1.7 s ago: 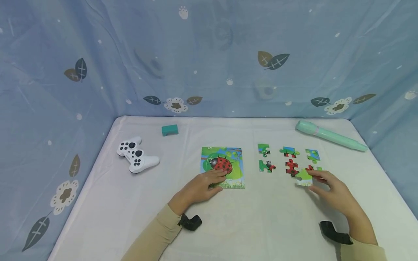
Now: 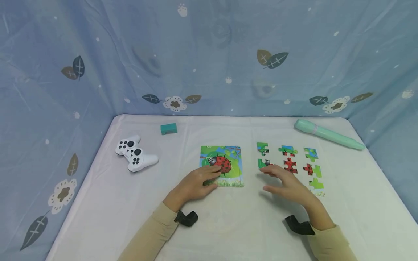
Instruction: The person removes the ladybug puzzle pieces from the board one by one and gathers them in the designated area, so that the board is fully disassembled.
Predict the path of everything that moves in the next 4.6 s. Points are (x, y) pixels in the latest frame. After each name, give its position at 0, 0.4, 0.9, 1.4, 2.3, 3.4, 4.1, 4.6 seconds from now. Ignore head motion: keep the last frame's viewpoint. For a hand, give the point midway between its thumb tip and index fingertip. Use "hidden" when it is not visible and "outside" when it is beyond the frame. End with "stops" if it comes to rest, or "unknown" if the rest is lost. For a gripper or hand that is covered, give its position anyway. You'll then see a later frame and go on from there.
green edge puzzle piece with ladybug legs: (223, 181) (223, 181) (221, 181) (220, 178) (250, 174) (293, 184) stops
left hand: (220, 181) (213, 178) stops
right hand: (264, 181) (230, 179) (225, 179) (225, 178) (255, 174) (299, 185) (284, 177) (234, 172)

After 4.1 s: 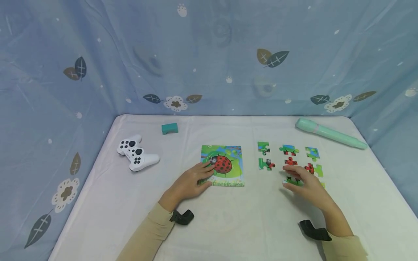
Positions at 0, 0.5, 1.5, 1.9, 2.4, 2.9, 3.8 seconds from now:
green and white corner puzzle piece: hidden hidden (207, 179) (208, 177) (210, 173) (237, 173) (265, 180)
left hand: (214, 178) (212, 177) (206, 173) (206, 173) unknown
right hand: (284, 177) (235, 171) (213, 178) (212, 177) (215, 174) (242, 174) (271, 184)

